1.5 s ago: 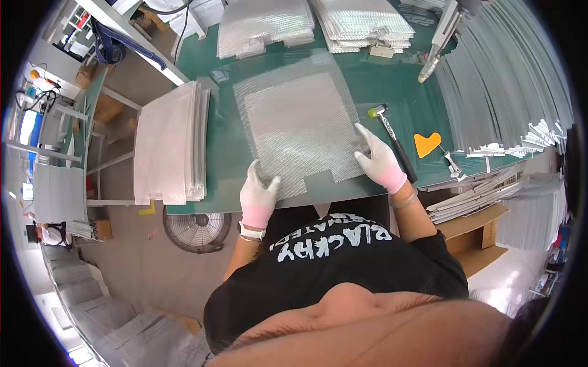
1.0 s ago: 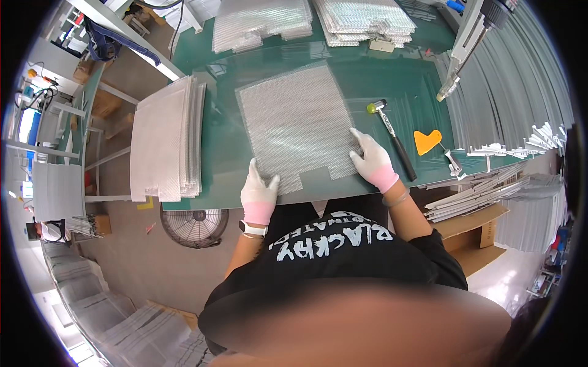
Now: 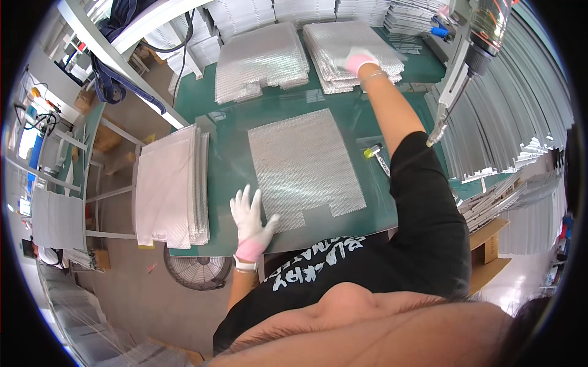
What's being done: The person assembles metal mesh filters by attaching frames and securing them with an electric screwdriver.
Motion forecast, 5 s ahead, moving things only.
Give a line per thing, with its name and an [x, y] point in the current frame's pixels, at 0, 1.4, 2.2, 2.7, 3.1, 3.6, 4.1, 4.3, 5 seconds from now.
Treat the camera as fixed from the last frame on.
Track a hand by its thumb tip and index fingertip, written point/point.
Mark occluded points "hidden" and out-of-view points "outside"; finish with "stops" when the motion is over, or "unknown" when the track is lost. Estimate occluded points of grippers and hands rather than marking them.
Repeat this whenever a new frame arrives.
layered metal mesh panel: [305, 167] hidden [303, 167] [308, 184] [304, 185] [323, 189] stops
notched metal mesh sheet: [347, 44] [307, 169] [307, 170] hidden hidden hidden hidden hidden hidden
gray plastic latch: [373, 89] [373, 89] [373, 89] [366, 87] [357, 151] [323, 278] [326, 261] [325, 260] [339, 250]
left hand: [277, 217]/[262, 192] [286, 204]/[261, 181] [282, 198]/[261, 173] [296, 236]/[283, 212] [298, 244]/[307, 247] [303, 243]/[307, 244] [293, 245]/[297, 241] [296, 247]/[301, 244] [320, 250]/[324, 238]
right hand: [335, 65]/[353, 58] [351, 179]/[364, 145] [345, 173]/[348, 160] [372, 87]/[371, 81] [345, 193]/[347, 192] [332, 277]/[334, 272] [330, 263]/[330, 245] [330, 260]/[331, 244] [345, 246]/[337, 240]

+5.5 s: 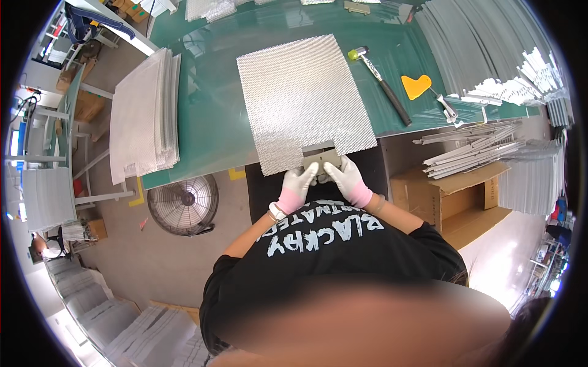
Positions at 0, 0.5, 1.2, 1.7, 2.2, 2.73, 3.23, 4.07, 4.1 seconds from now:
layered metal mesh panel: [303, 99] [300, 98] [314, 100] [308, 108] [304, 74] [304, 81] [304, 81] [292, 102] [290, 97]
gray plastic latch: [322, 161] [319, 161] [353, 165] [353, 169] [335, 147] [314, 123] [314, 123] [289, 153] [288, 151]
aluminum frame strip: hidden hidden hidden hidden hidden [427, 151] [337, 181] [359, 192] [360, 191]
left hand: [315, 161]/[319, 165] [308, 163]/[317, 161] [349, 152]/[352, 120] [346, 154]/[350, 127] [325, 125]/[336, 108] [361, 178]/[365, 167] [140, 182]/[163, 163] [324, 151]/[338, 146] [326, 146]/[341, 140]
right hand: [327, 162]/[323, 157] [340, 148]/[336, 155] [362, 155]/[352, 153] [358, 150]/[352, 150] [404, 141]/[406, 136] [334, 188]/[342, 184] [480, 148]/[469, 138] [350, 135]/[349, 115] [351, 142]/[354, 116]

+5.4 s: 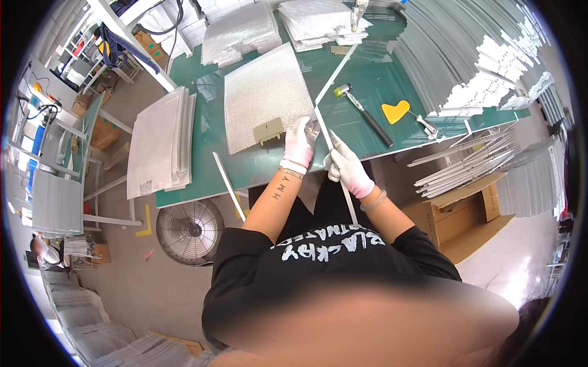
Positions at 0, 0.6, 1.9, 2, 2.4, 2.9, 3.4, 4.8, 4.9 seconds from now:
layered metal mesh panel: [266, 96] [252, 104] [275, 87] [272, 81] [240, 20] outside [245, 20] [278, 108] [273, 103]
gray plastic latch: [268, 130] [261, 134] [288, 133] [285, 134] [256, 95] [264, 65] [272, 90] [291, 148] [288, 143]
aluminum frame strip: [349, 202] [354, 196] [365, 189] [365, 189] [299, 205] [291, 153] [290, 151] [293, 153] [289, 147]
left hand: [315, 127]/[315, 118] [302, 114]/[305, 112] [229, 153]/[230, 144] [229, 157]/[222, 141] [172, 123]/[168, 97] [196, 84]/[187, 74] [220, 112]/[209, 103] [241, 151]/[235, 140] [211, 145]/[202, 114]
right hand: [331, 150]/[328, 133] [323, 141]/[316, 126] [343, 117]/[337, 115] [342, 118]/[335, 114] [336, 66]/[328, 55] [334, 52]/[347, 62] [334, 72]/[330, 59] [339, 113]/[333, 105] [352, 84]/[343, 72]

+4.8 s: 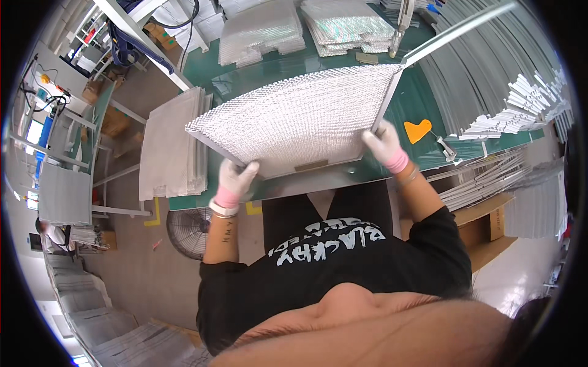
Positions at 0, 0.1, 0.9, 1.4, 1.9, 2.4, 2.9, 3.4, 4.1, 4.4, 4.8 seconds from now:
layered metal mesh panel: [299, 119] [295, 118] [330, 227] [330, 225] [322, 209] [308, 138] [302, 139] [334, 218] [335, 221] [335, 221] [306, 158]
aluminum frame strip: [312, 170] [312, 171] [312, 163] [319, 161] [332, 154] [319, 144] [306, 148] [305, 162] [306, 164] [307, 165] [459, 81]
left hand: [260, 165]/[252, 150] [231, 165]/[220, 127] [274, 191]/[282, 181] [292, 188]/[302, 174] [274, 183]/[310, 168] [238, 171]/[238, 159] [233, 172]/[230, 165] [283, 222]/[299, 198] [278, 203]/[287, 177] [277, 203]/[287, 177] [248, 196]/[244, 186]
right hand: [362, 133]/[356, 121] [380, 108]/[371, 92] [415, 226]/[410, 216] [440, 235]/[408, 215] [402, 199]/[403, 185] [399, 100]/[391, 96] [399, 105]/[387, 101] [448, 212]/[407, 195] [412, 200]/[408, 191] [412, 203]/[407, 194] [398, 109]/[387, 109]

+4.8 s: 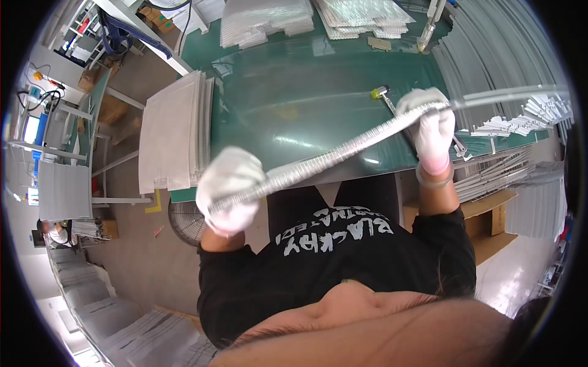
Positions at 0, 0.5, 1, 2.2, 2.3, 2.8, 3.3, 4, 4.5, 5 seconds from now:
layered metal mesh panel: [326, 161] [309, 116] [308, 120] [279, 134] [277, 134] [276, 135] [278, 134] [280, 135] [341, 123] [265, 94]
gray plastic latch: [319, 164] [318, 161] [322, 166] [295, 176] [295, 175] [293, 173] [296, 172] [300, 169] [260, 132] [226, 101]
aluminum frame strip: [496, 95] [321, 165] [325, 170] [295, 180] [294, 179] [292, 178] [295, 176] [300, 175] [328, 137] [271, 65]
green-tipped mallet: [390, 104] [390, 104] [390, 104] [390, 104] [390, 104] [390, 104] [390, 104] [390, 104] [396, 115] [524, 94]
left hand: [261, 203]/[256, 190] [217, 128]/[208, 115] [219, 125]/[209, 111] [220, 107]/[177, 107] [212, 113]/[177, 107] [194, 119]/[174, 106] [195, 116]/[168, 104] [203, 124]/[178, 115] [337, 101]/[362, 91] [371, 85]/[358, 38]
right hand: [425, 110]/[411, 107] [388, 74]/[442, 26] [399, 79]/[350, 53] [312, 95]/[254, 86] [311, 94]/[255, 83] [304, 97]/[249, 87] [308, 93]/[247, 91] [327, 88]/[292, 74] [404, 132]/[409, 121] [509, 136]/[523, 82]

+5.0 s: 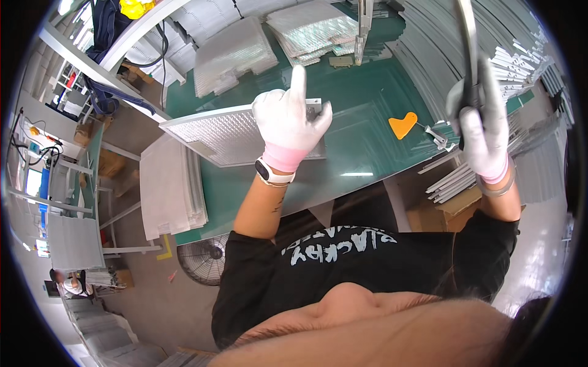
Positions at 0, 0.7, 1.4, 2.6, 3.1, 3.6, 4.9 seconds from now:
layered metal mesh panel: [234, 136] [234, 135] [237, 129] [316, 140] [229, 124] [282, 176] [328, 200]
gray plastic latch: [202, 148] [200, 146] [200, 141] hidden [211, 116] [245, 143] [317, 166]
aluminum frame strip: [234, 110] [234, 106] [234, 98] [318, 148] [239, 143] [240, 140] [369, 182]
green-tipped mallet: [470, 64] [375, 120] [376, 124] [376, 124] [376, 124] [376, 124] hidden
electric screwdriver with screw feeder: [364, 20] [364, 20] [284, 15] [252, 20] [272, 26] [313, 3] [345, 55]
left hand: [328, 106]/[303, 67] [324, 101]/[303, 67] [327, 91]/[313, 83] [326, 98]/[319, 96] [323, 109]/[318, 95] [287, 243]/[285, 240] [271, 122]/[282, 102]
right hand: [465, 114]/[468, 52] [396, 141]/[382, 111] outside outside/[205, 1] outside unknown

